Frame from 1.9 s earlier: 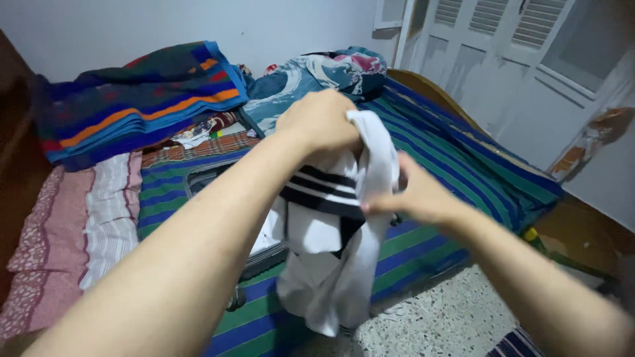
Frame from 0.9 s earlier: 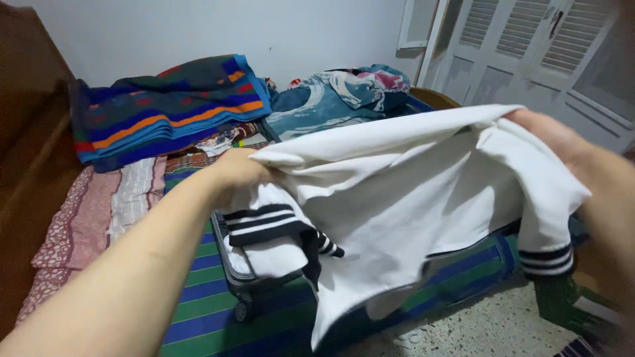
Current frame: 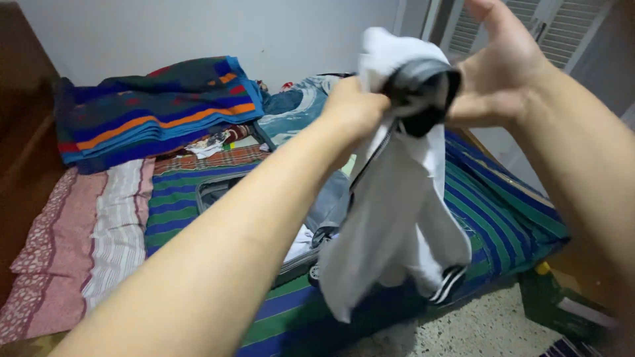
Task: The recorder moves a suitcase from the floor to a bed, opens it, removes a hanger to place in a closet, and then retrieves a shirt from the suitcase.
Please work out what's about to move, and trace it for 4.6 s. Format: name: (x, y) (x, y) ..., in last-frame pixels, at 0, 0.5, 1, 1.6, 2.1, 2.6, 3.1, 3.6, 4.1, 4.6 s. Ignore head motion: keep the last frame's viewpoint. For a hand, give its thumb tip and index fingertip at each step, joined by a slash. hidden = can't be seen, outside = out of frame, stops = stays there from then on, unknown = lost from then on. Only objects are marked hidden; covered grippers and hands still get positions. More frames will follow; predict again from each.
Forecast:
white jacket with black striped trim: (395, 178) (351, 203) (375, 240) (377, 220) (394, 251) (431, 251) (585, 293) outside outside outside
left hand: (397, 108)/(394, 84) (355, 84)/(355, 98) (299, 140)/(296, 147) (311, 153)/(289, 138) (341, 135)/(322, 145) (426, 135)/(408, 145) (628, 174)/(597, 179) outside outside outside
right hand: outside/(400, 68) (406, 165)/(393, 156) (460, 127)/(441, 139) (525, 126)/(513, 124) (483, 199)/(496, 182) (584, 174)/(576, 186) outside outside outside outside

